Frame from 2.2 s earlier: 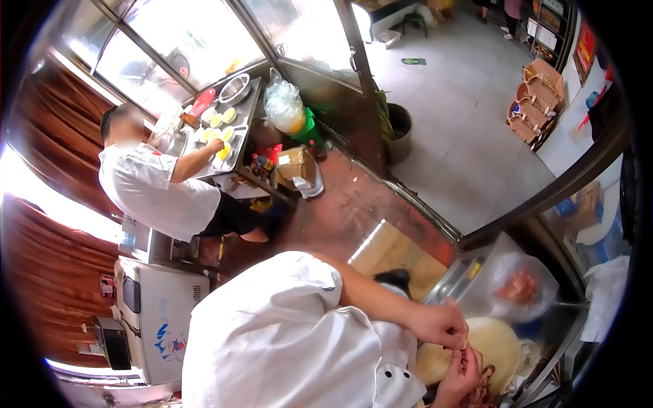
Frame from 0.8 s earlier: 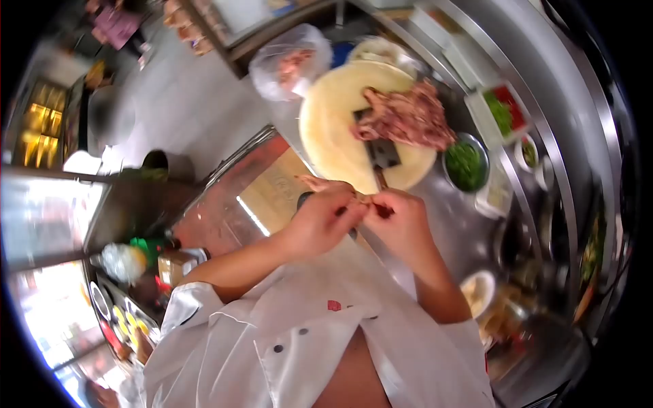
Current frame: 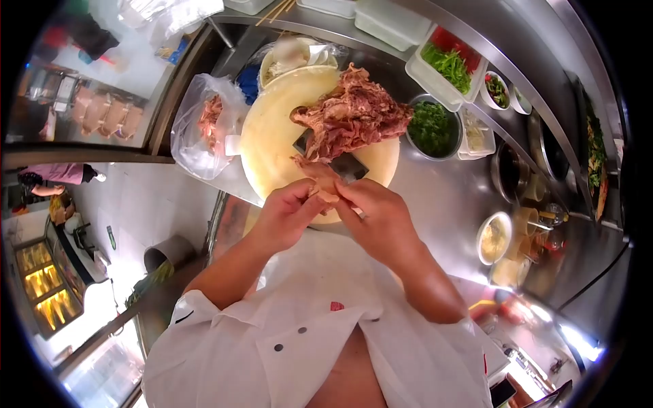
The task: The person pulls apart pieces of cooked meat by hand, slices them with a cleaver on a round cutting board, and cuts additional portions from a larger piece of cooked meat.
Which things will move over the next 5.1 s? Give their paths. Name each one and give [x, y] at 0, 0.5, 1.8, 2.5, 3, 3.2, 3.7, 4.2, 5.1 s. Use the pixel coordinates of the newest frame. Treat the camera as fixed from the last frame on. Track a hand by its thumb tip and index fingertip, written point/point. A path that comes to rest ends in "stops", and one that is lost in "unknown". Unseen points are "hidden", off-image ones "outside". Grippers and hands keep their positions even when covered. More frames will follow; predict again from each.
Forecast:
small strip of cooked meat: [319, 180] [298, 162] [283, 160] [287, 166] [276, 159] [268, 159] [269, 146] [265, 138] [265, 139]
left hand: [322, 197]/[332, 197] [311, 184]/[319, 185] [281, 173]/[299, 169] [275, 176]/[297, 173] [287, 183]/[284, 170] [289, 187]/[285, 174] [292, 184]/[290, 168] [282, 161]/[275, 154] [267, 154]/[270, 150]
right hand: [339, 204]/[339, 190] [321, 188]/[324, 181] [293, 171]/[292, 160] [304, 159]/[294, 163] [283, 182]/[291, 164] [281, 182]/[288, 167] [287, 160]/[288, 149] [289, 155]/[289, 143] [277, 161]/[282, 143]

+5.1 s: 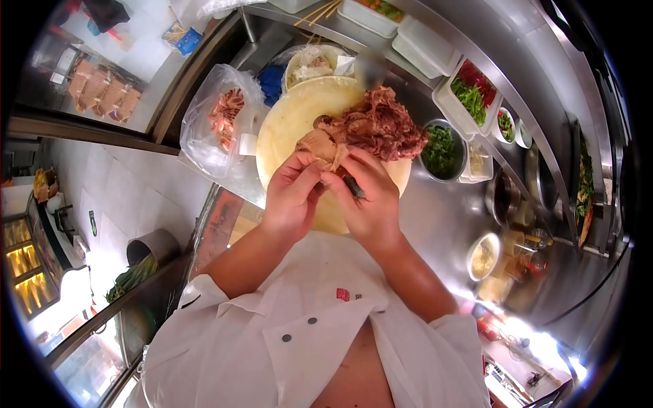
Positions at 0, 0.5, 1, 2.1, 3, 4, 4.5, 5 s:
small strip of cooked meat: [320, 149] [305, 154] [306, 157] [315, 156] [320, 165] [282, 161] [298, 142] [308, 154]
left hand: [317, 164]/[321, 161] [318, 177]/[324, 173] [324, 180]/[323, 174] [323, 173]/[317, 173] [314, 180]/[315, 161] [281, 174]/[285, 159] [297, 155]/[304, 144] [319, 175]/[322, 168]
right hand: [335, 173]/[341, 156] [333, 176]/[334, 160] [338, 166]/[343, 158] [333, 165]/[331, 159] [342, 157]/[339, 151] [329, 69]/[325, 69] [313, 158]/[317, 140] [335, 175]/[339, 162]

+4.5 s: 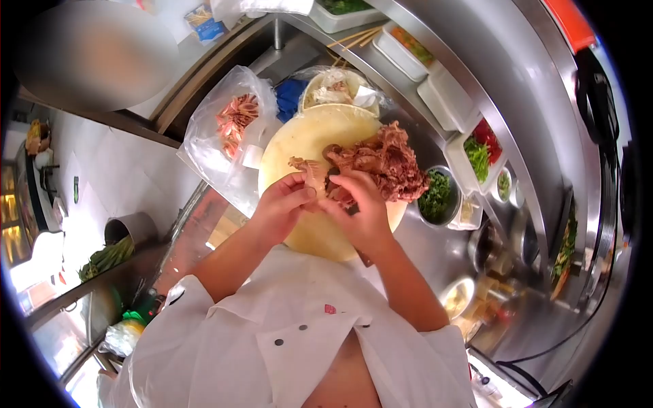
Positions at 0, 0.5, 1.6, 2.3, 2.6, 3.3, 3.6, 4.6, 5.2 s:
small strip of cooked meat: [314, 177] [324, 194] [321, 201] [319, 191] [320, 192] [328, 212] [329, 211] [326, 214] [325, 213]
left hand: [310, 189]/[318, 178] [331, 217]/[334, 210] [326, 228]/[331, 224] [327, 210]/[328, 210] [329, 214]/[333, 212] [333, 224]/[336, 222] [333, 226]/[335, 219] [331, 226]/[338, 223] [333, 219]/[337, 228]
right hand: [327, 198]/[334, 181] [347, 222]/[355, 212] [338, 234]/[347, 226] [340, 224]/[344, 217] [336, 222]/[345, 221] [342, 232]/[346, 232] [344, 233]/[350, 222] [349, 225]/[351, 221] [343, 239]/[343, 224]

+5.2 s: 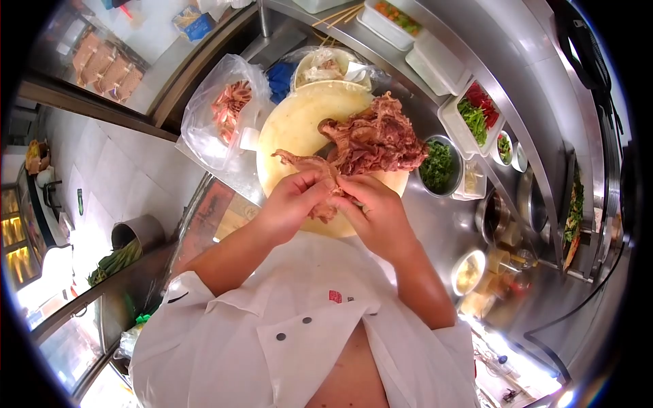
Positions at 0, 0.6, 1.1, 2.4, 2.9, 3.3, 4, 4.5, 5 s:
small strip of cooked meat: [320, 175] [321, 166] [324, 170] [291, 168] [300, 175] [289, 164] [308, 189] [324, 193] [323, 176]
cleaver with wooden handle: [330, 153] [330, 153] [330, 153] [330, 153] [360, 190] [363, 193] [384, 227] [380, 216] [377, 211]
left hand: [329, 181]/[335, 190] [333, 186]/[333, 193] [332, 187]/[330, 192] [292, 178]/[294, 181] [312, 198]/[307, 193] [330, 188]/[335, 163] [303, 189]/[319, 182] [328, 194]/[327, 189] [326, 192]/[342, 185]
right hand: [341, 198]/[339, 183] [345, 186]/[345, 178] [348, 179]/[347, 169] [363, 143]/[360, 160] [360, 232]/[363, 207] [359, 229]/[362, 203] [374, 262]/[378, 264] [379, 249]/[383, 255] [377, 245]/[378, 236]

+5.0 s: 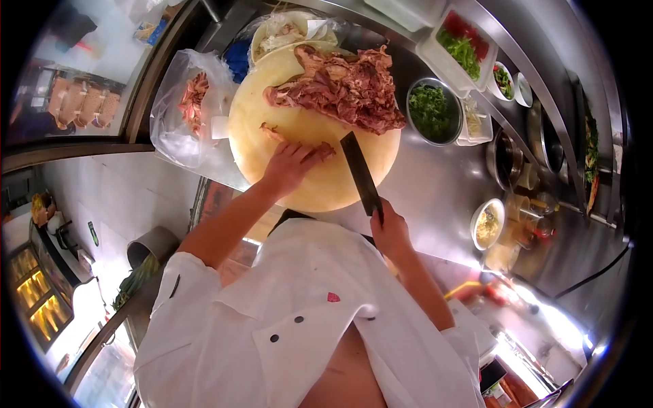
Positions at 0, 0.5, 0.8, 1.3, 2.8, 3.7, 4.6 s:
small strip of cooked meat: [300, 147] [296, 144] [293, 146] [293, 145] [288, 146] [280, 148] [266, 143]
cleaver with wooden handle: [361, 175] [332, 165] [331, 164] [329, 155] [324, 155] [322, 156] [293, 154]
left hand: [308, 164]/[324, 153] [305, 166]/[323, 154] [308, 170]/[322, 158] [312, 168]/[324, 158] [306, 167]/[316, 159] [297, 171]/[307, 163] [283, 165]/[292, 158]
right hand: [375, 212]/[376, 202] [360, 202]/[364, 196] [366, 200]/[369, 194] [358, 194]/[360, 187] [353, 191]/[356, 187] [343, 186]/[350, 188] [322, 185]/[328, 183]

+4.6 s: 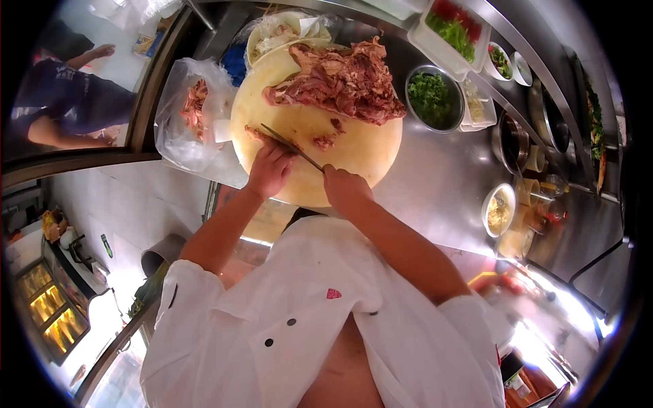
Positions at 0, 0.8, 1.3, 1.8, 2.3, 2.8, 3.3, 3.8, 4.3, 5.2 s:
small strip of cooked meat: [268, 142] [265, 141] [273, 149] [287, 156] [283, 155] [281, 154] [279, 153] [273, 153] [266, 153] [261, 153]
cleaver with wooden handle: [294, 149] [283, 143] [326, 154] [303, 160] [295, 150] [295, 151] [296, 157] [289, 157] [291, 158] [272, 153]
left hand: [287, 162]/[295, 155] [282, 162]/[288, 153] [278, 157]/[286, 150] [298, 166]/[302, 159] [298, 165]/[300, 159] [297, 165]/[298, 159] [294, 166]/[295, 160] [284, 165]/[290, 158] [277, 162]/[280, 155] [273, 160]/[274, 155]
right hand: [326, 179]/[333, 177] [312, 178]/[319, 176] [348, 185]/[354, 187] [345, 202]/[346, 194] [332, 183]/[336, 180] [332, 186]/[338, 184] [330, 194]/[336, 192] [326, 195]/[331, 190] [331, 191]/[336, 188] [316, 186]/[316, 179]

